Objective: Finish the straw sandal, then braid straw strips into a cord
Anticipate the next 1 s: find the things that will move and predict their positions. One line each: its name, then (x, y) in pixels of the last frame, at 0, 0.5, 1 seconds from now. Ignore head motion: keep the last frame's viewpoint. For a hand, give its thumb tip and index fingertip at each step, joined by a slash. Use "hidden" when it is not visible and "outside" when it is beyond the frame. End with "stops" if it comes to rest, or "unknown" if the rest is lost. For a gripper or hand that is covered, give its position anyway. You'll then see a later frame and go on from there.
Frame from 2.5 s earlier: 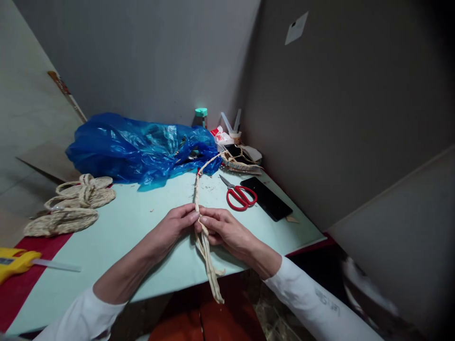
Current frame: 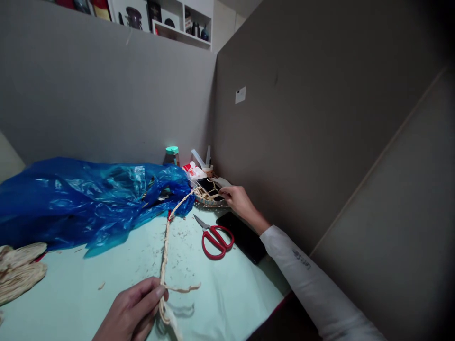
right hand: (223, 195)/(218, 196) (231, 190)/(227, 192) (184, 189)/(179, 191)

